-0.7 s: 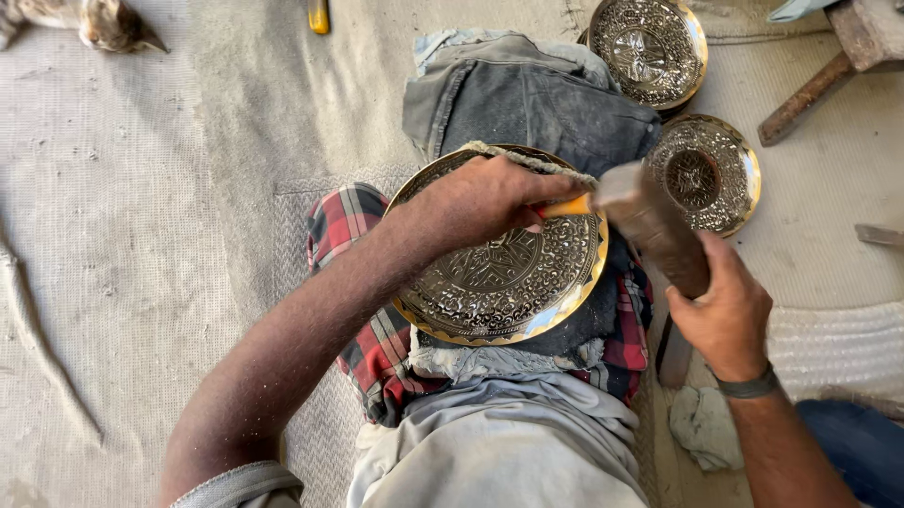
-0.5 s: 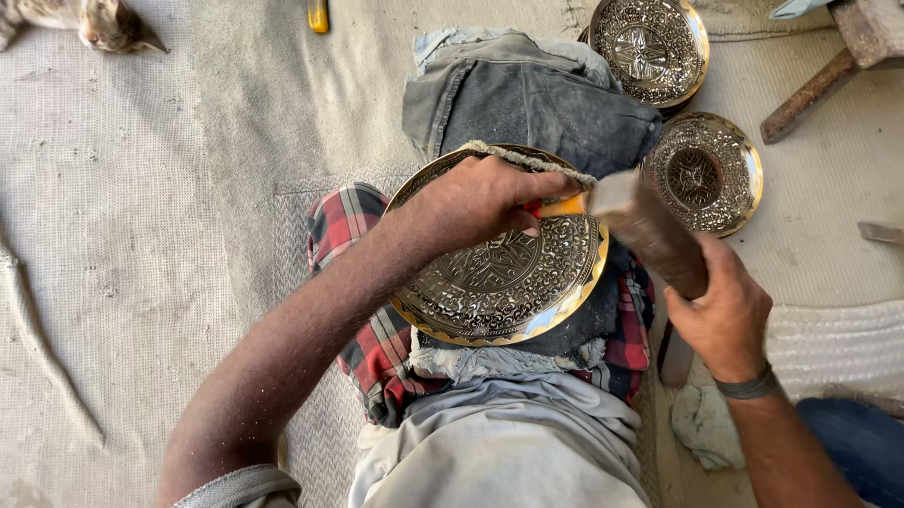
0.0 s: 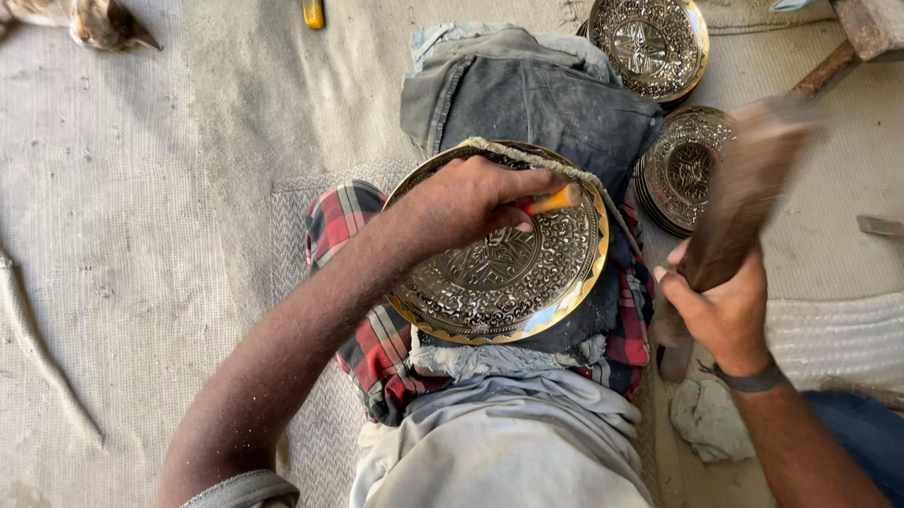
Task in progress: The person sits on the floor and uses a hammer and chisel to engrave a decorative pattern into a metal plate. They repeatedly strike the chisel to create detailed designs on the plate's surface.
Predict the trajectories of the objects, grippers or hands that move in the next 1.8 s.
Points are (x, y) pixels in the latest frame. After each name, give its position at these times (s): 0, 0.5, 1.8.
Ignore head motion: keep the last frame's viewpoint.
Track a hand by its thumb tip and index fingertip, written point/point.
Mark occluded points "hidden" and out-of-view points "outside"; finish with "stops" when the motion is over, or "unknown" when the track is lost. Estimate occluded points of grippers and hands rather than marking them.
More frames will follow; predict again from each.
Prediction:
wooden block mallet: (734, 212) (643, 229) (675, 253)
chisel with yellow and red handle: (540, 203) (539, 210) (505, 155)
left hand: (534, 224)/(570, 180) (528, 227)/(561, 181) (521, 173)/(507, 122)
right hand: (662, 273)/(688, 242) (661, 272)/(689, 227) (611, 293)/(642, 257)

